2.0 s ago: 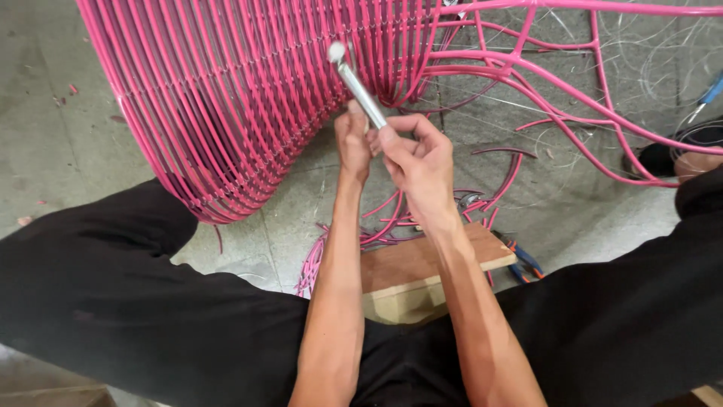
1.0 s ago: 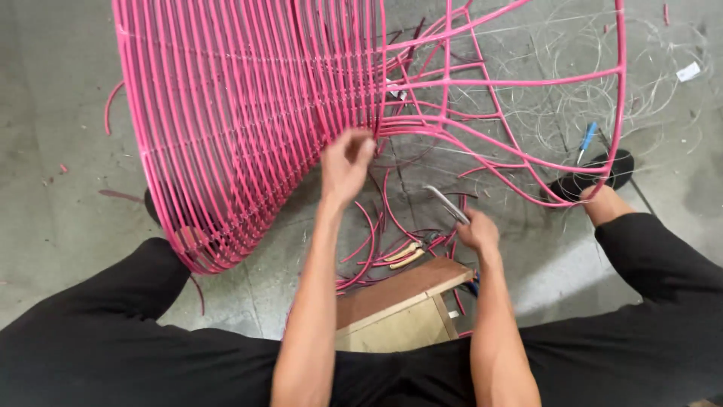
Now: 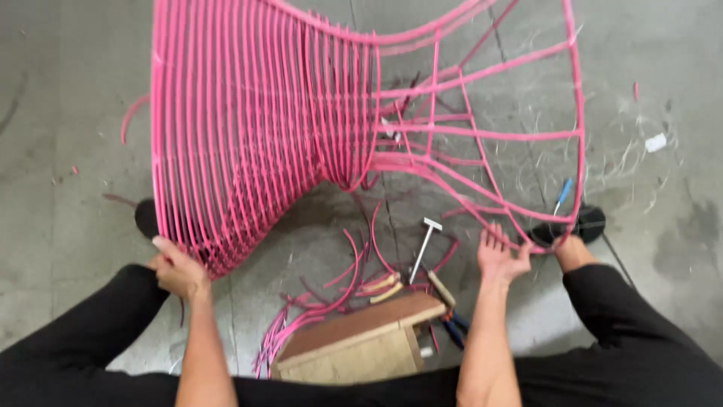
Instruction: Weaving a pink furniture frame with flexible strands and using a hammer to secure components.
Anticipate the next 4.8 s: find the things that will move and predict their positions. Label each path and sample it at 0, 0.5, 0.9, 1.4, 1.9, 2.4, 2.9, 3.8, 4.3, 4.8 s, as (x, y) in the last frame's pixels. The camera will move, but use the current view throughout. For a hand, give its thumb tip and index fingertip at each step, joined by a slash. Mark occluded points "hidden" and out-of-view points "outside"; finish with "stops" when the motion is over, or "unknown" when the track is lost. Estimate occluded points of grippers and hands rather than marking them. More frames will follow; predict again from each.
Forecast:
pink woven chair frame: (350, 119) (365, 103) (378, 163) (381, 169) (394, 191) (396, 191) (394, 192) (405, 185) (392, 188) (399, 193)
left hand: (151, 240)/(174, 247) (91, 209)/(123, 237) outside (391, 255)/(364, 236) (388, 249)/(384, 248) (377, 259)/(376, 264) (411, 279)/(409, 275) (421, 283)/(402, 255) (398, 253)/(407, 255) (379, 244)/(386, 260)
right hand: (533, 241)/(503, 231) (618, 235)/(596, 227) outside outside (459, 267)/(462, 261) (426, 216)/(426, 213) outside (372, 18)/(401, 52) (388, 157)/(411, 115) (421, 279)/(448, 257)

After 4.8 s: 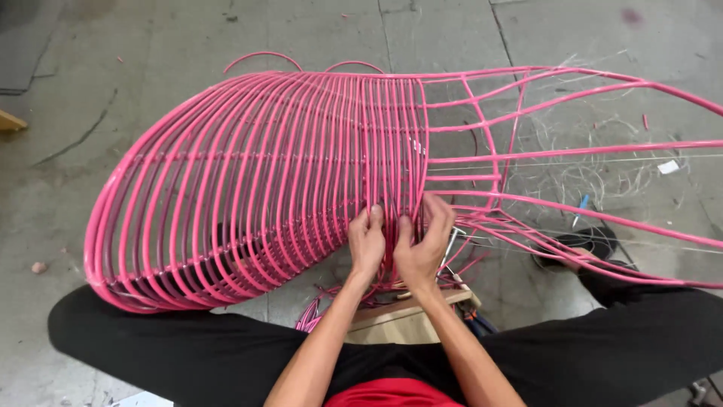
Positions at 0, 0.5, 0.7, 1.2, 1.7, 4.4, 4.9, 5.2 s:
pink woven chair frame: (393, 170) (398, 173) (398, 172) (399, 165) (406, 172) (380, 157) (389, 148) (381, 145)
left hand: (375, 209)/(381, 226) (374, 223)/(388, 237) (373, 221)/(383, 234) (373, 214)/(386, 217) (406, 254)/(403, 248) unknown
right hand: (405, 220)/(425, 199) (401, 197)/(404, 187) (394, 199)/(398, 190) (397, 190)/(414, 188) (390, 221)/(413, 195) (371, 212)/(387, 182) (383, 211)/(403, 180) (375, 207)/(394, 176)

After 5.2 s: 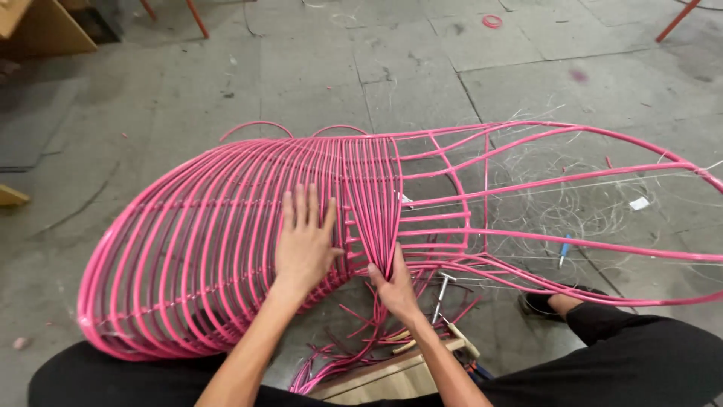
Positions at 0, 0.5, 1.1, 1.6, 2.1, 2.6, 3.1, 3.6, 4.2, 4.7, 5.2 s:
pink woven chair frame: (373, 206) (376, 208) (376, 202) (378, 205) (382, 208) (384, 213) (391, 212) (395, 212) (393, 218) (401, 217) (391, 213)
left hand: (342, 253)/(330, 196) (317, 166)/(309, 159) (302, 171)/(277, 146) (303, 176)/(280, 150) (318, 200)/(292, 169) (360, 235)/(345, 190) (346, 246)/(367, 214) (350, 229)/(373, 218) (347, 218)/(370, 214) (348, 227)/(375, 216) (352, 231)/(367, 216)
right hand: (371, 263)/(388, 234) (376, 267)/(393, 238) (414, 247)/(420, 234) (582, 184)/(577, 171) (590, 172)/(566, 150) (565, 180)/(560, 164) (560, 186)/(563, 175) (382, 298)/(386, 266) (365, 318)/(374, 270) (372, 307)/(381, 262) (577, 224)/(573, 200)

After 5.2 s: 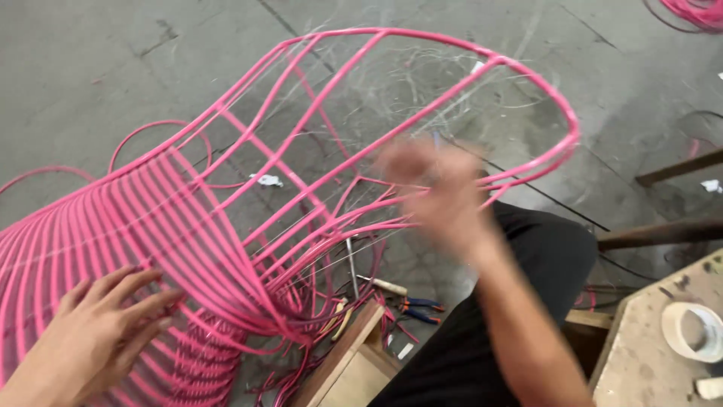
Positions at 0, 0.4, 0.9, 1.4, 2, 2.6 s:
pink woven chair frame: (209, 266) (171, 258) (190, 253) (203, 245) (203, 240) (203, 239)
clear nylon binding line: hidden hidden (477, 70) (460, 74) (469, 64) (481, 40)
left hand: (166, 332)/(177, 295) (367, 185)/(375, 160) (436, 188)/(429, 176) (483, 321)/(451, 285) (456, 81)/(462, 39) (457, 27)/(451, 23)
right hand: (404, 183)/(386, 159) (518, 23)/(496, 53) (536, 27)/(517, 39) (493, 42)/(484, 48) (487, 74)/(489, 66) (530, 4)/(506, 36)

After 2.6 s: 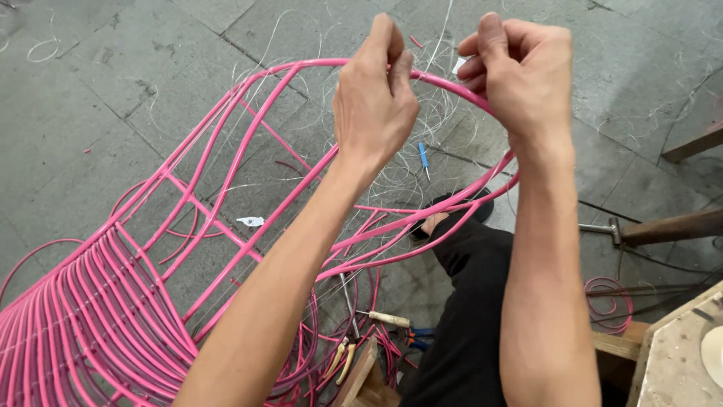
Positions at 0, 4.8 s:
pink woven chair frame: (152, 339) (162, 353)
clear nylon binding line: (435, 62) (354, 366)
left hand: (404, 53)/(395, 51) outside
right hand: (484, 14)/(466, 51) (373, 338)/(372, 322)

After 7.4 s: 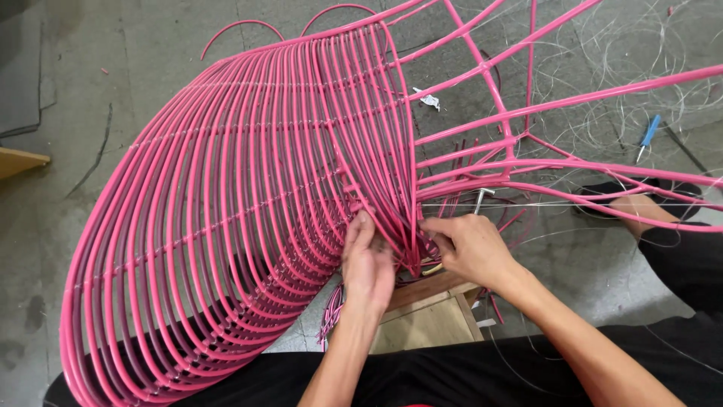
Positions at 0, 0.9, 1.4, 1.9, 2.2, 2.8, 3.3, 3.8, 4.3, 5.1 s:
pink woven chair frame: (378, 156) (385, 154) (385, 154) (385, 154) (376, 157) (370, 158) (372, 158) (393, 174) (391, 183) (395, 171)
clear nylon binding line: (503, 362) (372, 253) (434, 320) (404, 180) (401, 161) (383, 141) (364, 135) (353, 128) (375, 131) (410, 170)
left hand: (362, 219)/(368, 212) (321, 352)/(317, 331) unknown
right hand: (441, 240)/(423, 229) (417, 217)/(399, 221) (426, 212)/(410, 217) (418, 178)/(410, 179) (415, 164)/(409, 160) (404, 131)/(403, 128) (386, 102)/(393, 102) (355, 97)/(364, 99) (380, 112)/(390, 114) (420, 175)/(427, 166)

